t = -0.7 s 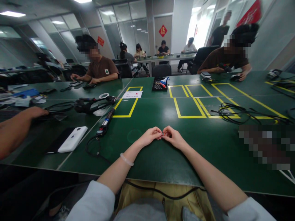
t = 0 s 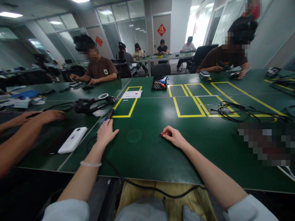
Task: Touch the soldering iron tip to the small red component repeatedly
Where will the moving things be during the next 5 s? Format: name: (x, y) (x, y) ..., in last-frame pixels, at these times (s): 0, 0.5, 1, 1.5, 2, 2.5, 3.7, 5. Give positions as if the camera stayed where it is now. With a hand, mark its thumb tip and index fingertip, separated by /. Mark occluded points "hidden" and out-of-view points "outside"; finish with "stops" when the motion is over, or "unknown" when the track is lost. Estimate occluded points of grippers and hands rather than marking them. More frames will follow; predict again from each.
black corded soldering tool with blue label: (108, 118) (128, 120) (151, 121) (161, 122) (162, 120) (124, 120) (99, 124) (99, 124)

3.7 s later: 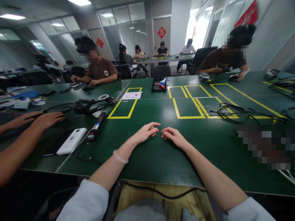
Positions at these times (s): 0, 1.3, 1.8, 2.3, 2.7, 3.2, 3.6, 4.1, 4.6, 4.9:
black corded soldering tool with blue label: (97, 125) (97, 125) (99, 124) (118, 123) (156, 123) (162, 123) (162, 122) (131, 123) (103, 123) (103, 121)
left hand: (157, 130)/(160, 126) (145, 133)/(147, 127) (99, 137)/(95, 129) (122, 134)/(117, 126) (157, 137)/(155, 124) (163, 138)/(160, 125) (164, 135)/(160, 124) (130, 135)/(127, 125) (102, 132)/(98, 126) (103, 131)/(99, 131)

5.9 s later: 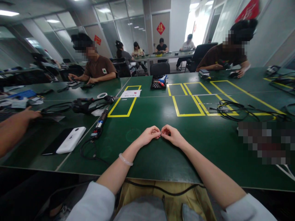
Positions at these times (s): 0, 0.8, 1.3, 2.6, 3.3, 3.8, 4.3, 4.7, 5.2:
black corded soldering tool with blue label: (100, 123) (100, 123) (101, 121) (158, 121) (155, 120) (114, 121) (101, 120) (99, 124) (99, 124)
left hand: (161, 134)/(159, 133) (143, 132)/(144, 124) (103, 133)/(97, 127) (161, 136)/(157, 123) (157, 134)/(153, 122) (117, 133)/(112, 125) (101, 131)/(95, 130) (144, 125)/(146, 125) (160, 130)/(160, 131)

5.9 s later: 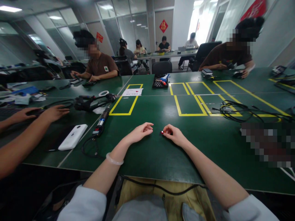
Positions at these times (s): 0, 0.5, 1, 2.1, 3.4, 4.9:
black corded soldering tool with blue label: (101, 121) (102, 121) (112, 120) (160, 120) (100, 120) (99, 122)
left hand: (152, 131)/(153, 125) (102, 133)/(96, 125) (118, 132)/(114, 124) (164, 135)/(159, 124) (100, 131)/(95, 125) (164, 133)/(162, 132)

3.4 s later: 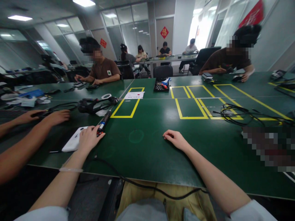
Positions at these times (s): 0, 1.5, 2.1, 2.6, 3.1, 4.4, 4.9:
black corded soldering tool with blue label: (104, 122) (104, 125) (104, 125) (105, 121) (106, 124) (163, 123) (160, 123)
left hand: (103, 133)/(99, 127) (165, 135)/(163, 134) (164, 137)/(163, 130) (113, 133)/(107, 123) (109, 136)/(103, 129) (164, 139)/(161, 126) (162, 136)/(158, 124)

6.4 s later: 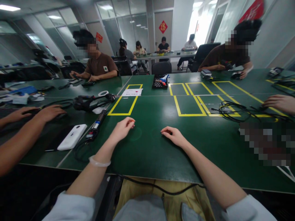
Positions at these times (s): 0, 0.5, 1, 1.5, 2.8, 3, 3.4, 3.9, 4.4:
black corded soldering tool with blue label: (96, 125) (96, 125) (96, 125) (96, 125) (111, 122) (113, 121) (152, 120) (161, 120) (159, 120)
left hand: (134, 123)/(135, 122) (164, 132)/(163, 129) (163, 135)/(161, 132) (163, 134)/(161, 132) unknown

